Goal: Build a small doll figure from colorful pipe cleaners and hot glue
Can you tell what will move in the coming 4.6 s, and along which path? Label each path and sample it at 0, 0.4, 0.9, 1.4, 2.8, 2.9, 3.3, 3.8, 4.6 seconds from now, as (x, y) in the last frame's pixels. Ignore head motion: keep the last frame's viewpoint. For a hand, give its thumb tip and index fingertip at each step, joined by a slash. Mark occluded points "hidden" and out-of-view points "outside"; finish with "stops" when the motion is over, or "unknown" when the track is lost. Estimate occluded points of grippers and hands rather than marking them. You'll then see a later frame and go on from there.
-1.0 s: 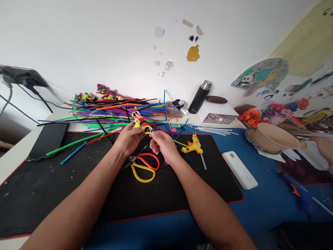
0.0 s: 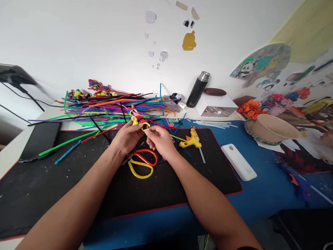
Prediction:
left hand: (144, 124)/(139, 121) (145, 125)/(141, 122) (145, 126)/(142, 121) (147, 128)/(145, 117) (148, 129)/(143, 118) (148, 129)/(143, 117) (149, 130)/(145, 117) (152, 132)/(145, 121) (151, 130)/(146, 123)
right hand: (143, 130)/(146, 134) (144, 128)/(147, 133) (145, 130)/(148, 134) (147, 129)/(150, 134) (150, 123)/(152, 135) (150, 123)/(152, 135) (150, 125)/(153, 134) (151, 129)/(155, 131) (150, 129)/(152, 132)

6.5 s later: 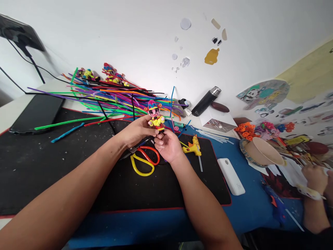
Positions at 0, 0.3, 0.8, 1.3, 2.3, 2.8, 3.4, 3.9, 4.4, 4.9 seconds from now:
colorful pipe cleaner doll: (156, 119) (156, 119) (152, 116) (152, 118) (153, 118) (146, 113) (145, 112) (147, 112) (147, 113) (153, 116)
hooked yellow pipe cleaner: (161, 130) (161, 130) (162, 127) (165, 128) (166, 127) (155, 136) (162, 131) (166, 135) stops
left hand: (161, 134)/(161, 121) (161, 133)/(161, 121) (158, 128)/(155, 120) (158, 129)/(155, 123) (156, 126)/(154, 124) (152, 120)/(149, 118) (151, 119)/(147, 116) (152, 119)/(148, 117) (153, 120)/(150, 118) (157, 124)/(153, 122)
right hand: (160, 129)/(162, 133) (160, 129)/(161, 132) (165, 122)/(162, 129) (162, 124)/(161, 131) (163, 124)/(163, 129) (149, 134)/(152, 139) (146, 137)/(145, 140) (183, 154)/(181, 148) (184, 153)/(183, 146) (188, 153)/(186, 145)

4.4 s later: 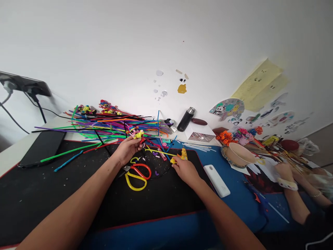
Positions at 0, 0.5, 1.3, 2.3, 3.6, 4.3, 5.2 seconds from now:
colorful pipe cleaner doll: (138, 135) (142, 137) (144, 137) (143, 137) (142, 136) (131, 130) (134, 131)
yellow hot glue gun: (182, 155) (183, 153) (152, 144) (152, 145) (161, 140) (162, 139) (161, 141)
left hand: (143, 140)/(140, 139) (146, 143)/(143, 141) (145, 143)/(148, 140) (146, 142)/(148, 137) (144, 142)/(145, 138) (139, 133)/(134, 132) (143, 135)/(137, 133)
right hand: (174, 165)/(173, 159) (176, 164)/(174, 158) (153, 157)/(148, 147) (155, 145)/(153, 149) (160, 143)/(158, 146) (165, 143)/(157, 144) (158, 146)/(153, 148)

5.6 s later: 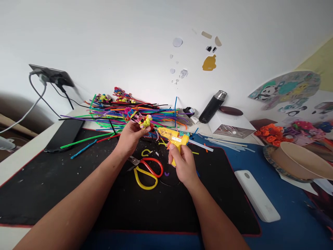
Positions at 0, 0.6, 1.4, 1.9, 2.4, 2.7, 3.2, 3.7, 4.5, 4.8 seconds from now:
right hand: (171, 143)/(167, 149) (169, 143)/(169, 153) (169, 143)/(172, 156) (169, 143)/(173, 156) (170, 144)/(175, 157) (171, 144)/(175, 157) (170, 144)/(174, 156) (169, 145)/(173, 155) (172, 143)/(168, 148) (172, 142)/(168, 148)

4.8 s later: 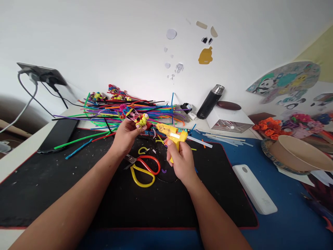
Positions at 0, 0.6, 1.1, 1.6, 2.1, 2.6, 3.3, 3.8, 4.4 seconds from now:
yellow hot glue gun: (173, 133) (171, 135) (170, 135) (171, 135) (169, 135) (169, 136) (168, 136) (178, 129) (174, 134)
right hand: (168, 139)/(164, 145) (166, 141)/(170, 153) (165, 141)/(171, 154) (166, 141)/(171, 154) (165, 141)/(170, 154) (164, 143)/(169, 154) (164, 142)/(167, 152) (178, 135)/(168, 138) (171, 136)/(168, 149)

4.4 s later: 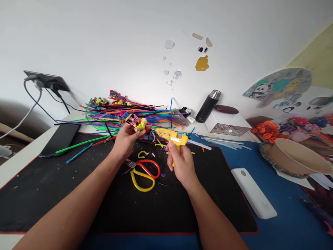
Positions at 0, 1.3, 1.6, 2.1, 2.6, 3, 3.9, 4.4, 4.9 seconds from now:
colorful pipe cleaner doll: (139, 124) (137, 126) (136, 126) (136, 126) (137, 126) (131, 120) (136, 125) stops
yellow hot glue gun: (173, 138) (169, 139) (170, 139) (170, 139) (170, 139) (171, 138) (167, 141) stops
left hand: (148, 130)/(143, 126) (144, 135)/(144, 120) (143, 135)/(143, 120) (144, 136)/(144, 121) (144, 136)/(144, 121) (141, 126)/(135, 123) (147, 132)/(138, 119) (148, 133)/(140, 120) (148, 133)/(140, 120)
right hand: (169, 140)/(166, 152) (165, 141)/(167, 156) (165, 141)/(168, 156) (166, 141)/(168, 156) (165, 141)/(168, 157) (166, 140)/(166, 153) (162, 146)/(164, 157) stops

